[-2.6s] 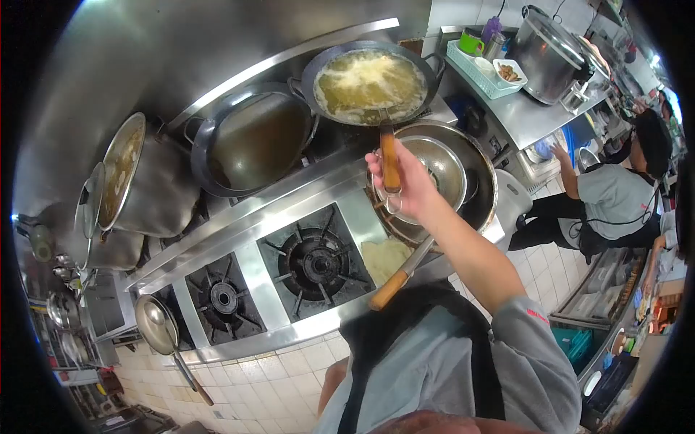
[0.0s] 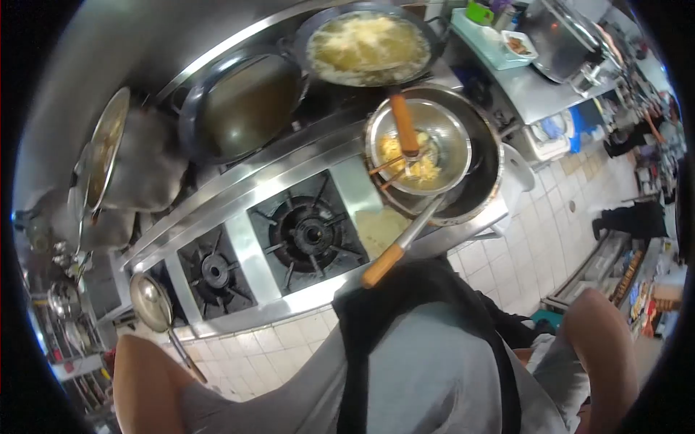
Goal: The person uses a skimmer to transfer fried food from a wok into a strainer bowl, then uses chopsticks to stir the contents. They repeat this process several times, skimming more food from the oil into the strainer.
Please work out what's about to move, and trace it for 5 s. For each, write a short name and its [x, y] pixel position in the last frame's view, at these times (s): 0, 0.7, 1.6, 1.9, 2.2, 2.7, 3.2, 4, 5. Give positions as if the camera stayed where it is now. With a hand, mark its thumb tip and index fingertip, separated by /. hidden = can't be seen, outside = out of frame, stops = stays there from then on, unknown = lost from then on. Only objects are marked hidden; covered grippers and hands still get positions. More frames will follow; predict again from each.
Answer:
wooden-handled mesh skimmer: [395, 92] [395, 92] [411, 78] [430, 69] [436, 63] [424, 50] [374, 73] [457, 52] [400, 50]

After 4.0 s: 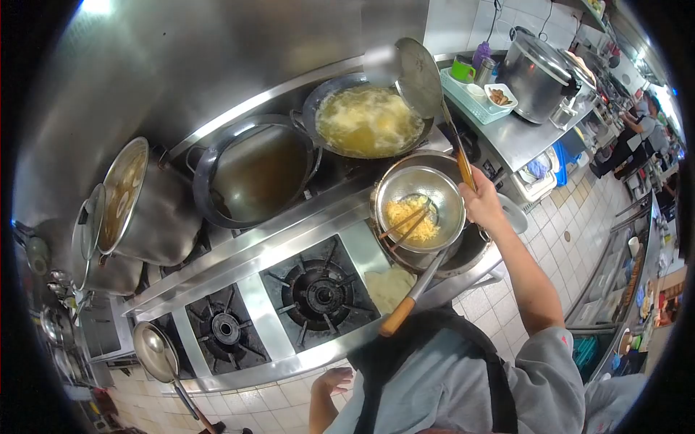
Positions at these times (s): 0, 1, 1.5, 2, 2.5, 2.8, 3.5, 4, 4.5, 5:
wooden-handled mesh skimmer: [447, 116] [397, 120] [442, 116] [414, 147] [384, 141] [395, 147] [399, 147] [402, 144] [433, 116] [441, 124]
right hand: [461, 185]/[461, 165] [423, 186]/[419, 174] [461, 183]/[458, 168] [448, 188]/[444, 189] [407, 175]/[398, 176] [405, 183]/[400, 180] [418, 187]/[413, 185] [422, 196]/[418, 194] [454, 191]/[452, 173] [460, 196]/[457, 187]

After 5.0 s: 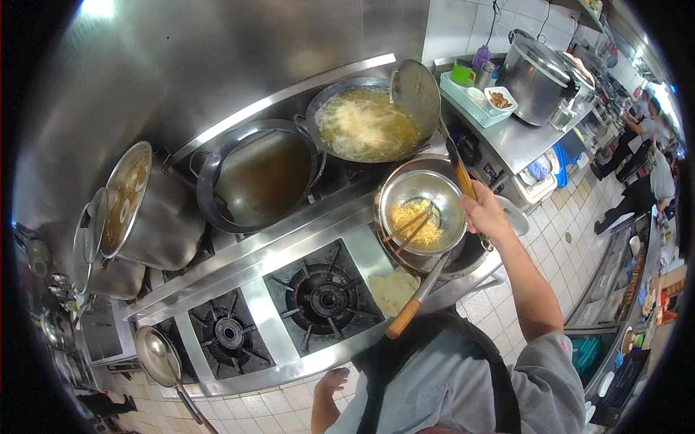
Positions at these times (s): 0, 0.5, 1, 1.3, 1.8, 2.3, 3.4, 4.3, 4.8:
wooden-handled mesh skimmer: [443, 128] [457, 139] [486, 198] [462, 234] [449, 234] [452, 232] [406, 123] [402, 119] [386, 133]
left hand: [347, 373]/[349, 373] [347, 392]/[349, 383] unknown
right hand: [463, 198]/[460, 189] [472, 218]/[471, 212] [501, 304]/[502, 283] [494, 323]/[497, 301] [492, 318]/[494, 298] [492, 314]/[493, 293] [432, 193]/[429, 190] [435, 196]/[429, 179] [423, 205]/[418, 186]

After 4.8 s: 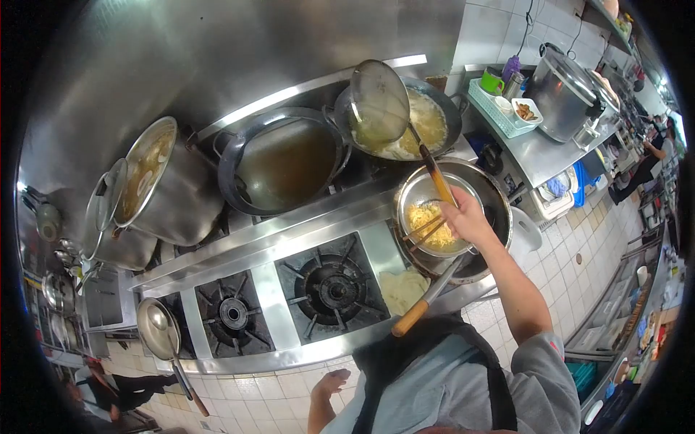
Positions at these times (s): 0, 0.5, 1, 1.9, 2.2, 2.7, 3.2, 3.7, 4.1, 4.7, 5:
wooden-handled mesh skimmer: [414, 132] [472, 121] [453, 132] [422, 129] [416, 133] [451, 124] [455, 134] [453, 114] [425, 111] [428, 118] [415, 133]
left hand: [347, 377]/[348, 373] [341, 377]/[344, 368] [339, 371]/[343, 371] [340, 367]/[343, 366] [343, 368]/[345, 367] [343, 368]/[343, 366] [341, 370]/[344, 365] [338, 369]/[342, 366] stops
right hand: [443, 206]/[440, 187] [485, 194]/[482, 178] [467, 196]/[464, 193] [454, 212]/[448, 194] [451, 211]/[448, 190] [471, 201]/[471, 181] [469, 205]/[465, 193] [474, 189]/[470, 172] [450, 176]/[449, 162] [466, 204]/[462, 183] [458, 213]/[453, 193]

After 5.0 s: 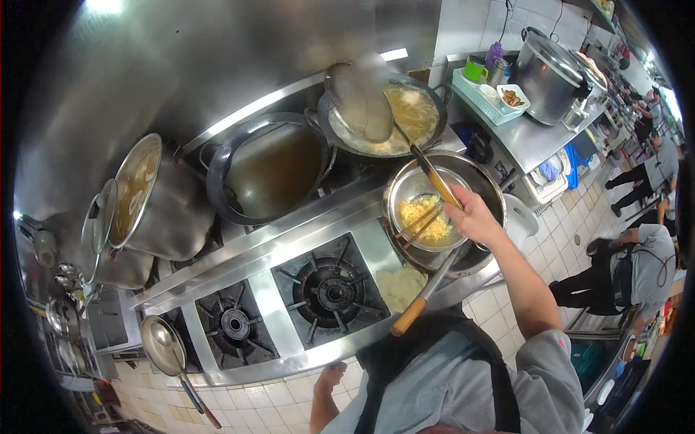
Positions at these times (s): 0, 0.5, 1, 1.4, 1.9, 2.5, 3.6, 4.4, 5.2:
wooden-handled mesh skimmer: [399, 129] [428, 125] [432, 135] [410, 140] [429, 126] [443, 106] [408, 129] [411, 129] [455, 119]
right hand: [448, 207]/[442, 187] [461, 198]/[457, 179] [454, 199]/[451, 197] [438, 195]/[430, 186] [459, 201]/[453, 191] [460, 174]/[459, 159] [442, 194]/[433, 184] [459, 222]/[454, 198] [479, 200]/[476, 178]

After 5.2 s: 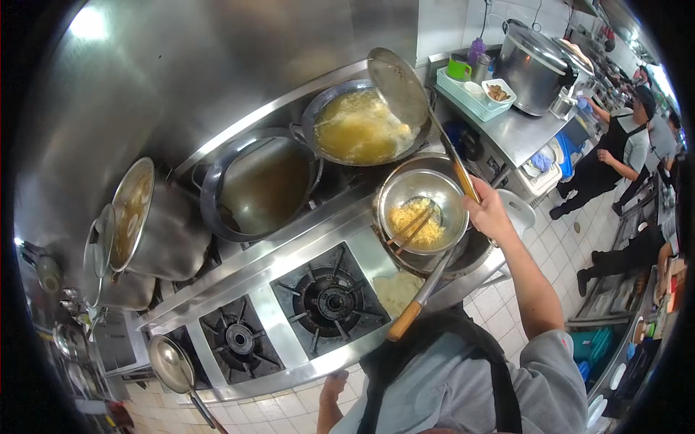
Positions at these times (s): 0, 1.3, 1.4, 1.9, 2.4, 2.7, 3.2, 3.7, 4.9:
wooden-handled mesh skimmer: [435, 122] [396, 134] [385, 138] [393, 140] [410, 126] [387, 127] [391, 133] [387, 142] [410, 135]
right hand: [466, 201]/[462, 179] [440, 215]/[433, 195] [438, 219]/[430, 198] [439, 214]/[434, 193] [436, 189]/[431, 176] [412, 186]/[411, 184] [438, 205]/[429, 184] [450, 225]/[443, 203] [444, 210]/[439, 191]

